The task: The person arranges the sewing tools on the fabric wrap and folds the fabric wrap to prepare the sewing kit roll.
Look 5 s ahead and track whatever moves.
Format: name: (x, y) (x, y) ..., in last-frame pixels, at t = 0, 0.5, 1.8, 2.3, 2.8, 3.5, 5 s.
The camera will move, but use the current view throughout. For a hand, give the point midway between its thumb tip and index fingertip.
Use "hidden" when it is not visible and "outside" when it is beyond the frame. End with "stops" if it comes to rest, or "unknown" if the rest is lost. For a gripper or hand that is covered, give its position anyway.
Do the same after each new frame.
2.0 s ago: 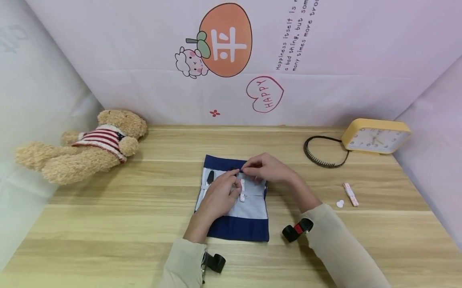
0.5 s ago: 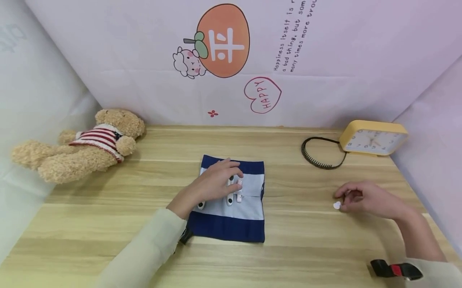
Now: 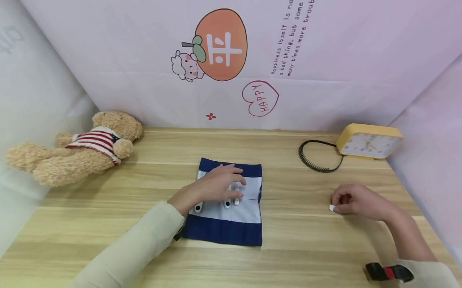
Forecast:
small white heart-shaped clip: (332, 207) (321, 191) (253, 182) (243, 191) (243, 194) (243, 198) hidden
right hand: (338, 208) (328, 193) (259, 178) (249, 185) (247, 189) (249, 182) (346, 180)

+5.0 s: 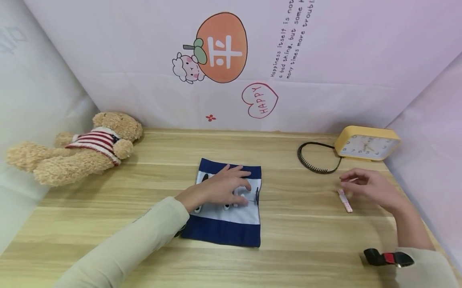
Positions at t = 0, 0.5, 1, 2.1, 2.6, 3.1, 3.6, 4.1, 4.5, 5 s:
pink clip with yellow tip: (345, 201) (345, 201) (343, 200) (300, 176) (271, 176) (252, 183) (250, 190) (250, 195) (250, 200) (251, 199)
left hand: (253, 197) (252, 198) (252, 198) (252, 199) (250, 201) (249, 201) (249, 201) (250, 201) (250, 201) (240, 181)
right hand: (345, 182) (344, 187) (338, 190) (303, 166) (277, 165) (257, 172) (254, 180) (255, 186) (254, 188) (263, 179)

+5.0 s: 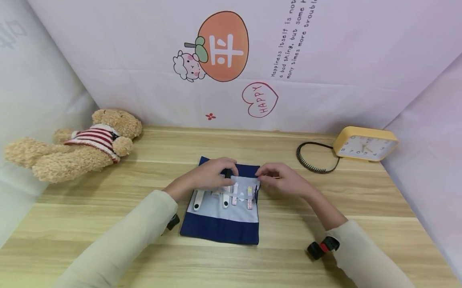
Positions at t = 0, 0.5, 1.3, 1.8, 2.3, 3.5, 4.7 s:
navy and light blue fabric wrap: (224, 202) (224, 202) (224, 203) (226, 196) (229, 185) (234, 176) (232, 177)
small white heart-shaped clip: (241, 198) (241, 198) (241, 198) (241, 191) (240, 174) (233, 161) (231, 166)
pink clip with yellow tip: (250, 198) (250, 198) (250, 198) (249, 191) (245, 171) (233, 156) (231, 160)
left hand: (240, 180) (221, 167) (210, 167) (205, 168) (199, 170) (202, 191) (206, 201)
right hand: (262, 179) (270, 198) (258, 236) (261, 225) (272, 192) (271, 161) (270, 190)

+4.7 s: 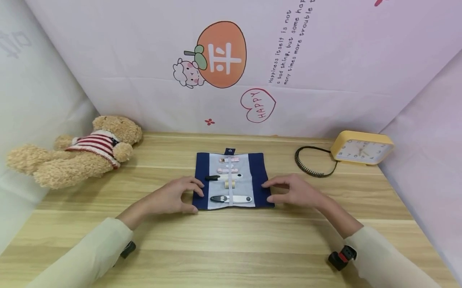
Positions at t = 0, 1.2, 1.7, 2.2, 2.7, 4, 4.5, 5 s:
pink clip with yellow tip: (229, 160) (229, 160) (229, 160) (229, 160) (229, 160) (232, 178) (231, 177) hidden
left hand: (205, 205) (205, 190) (202, 182) (207, 180) (227, 193) (228, 192) (230, 196) (230, 192)
right hand: (269, 194) (269, 196) (266, 186) (265, 185) (265, 184) (246, 194) (244, 191) (243, 194)

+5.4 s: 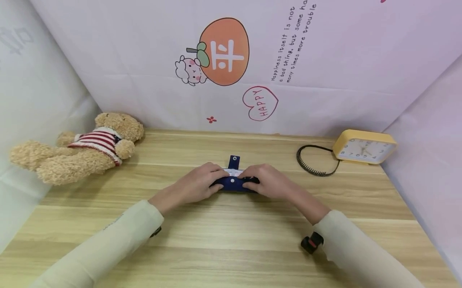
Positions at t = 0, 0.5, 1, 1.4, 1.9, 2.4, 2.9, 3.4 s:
right hand: (245, 183) (245, 173) (242, 176) (243, 175) (243, 160) (241, 159) (238, 165) unknown

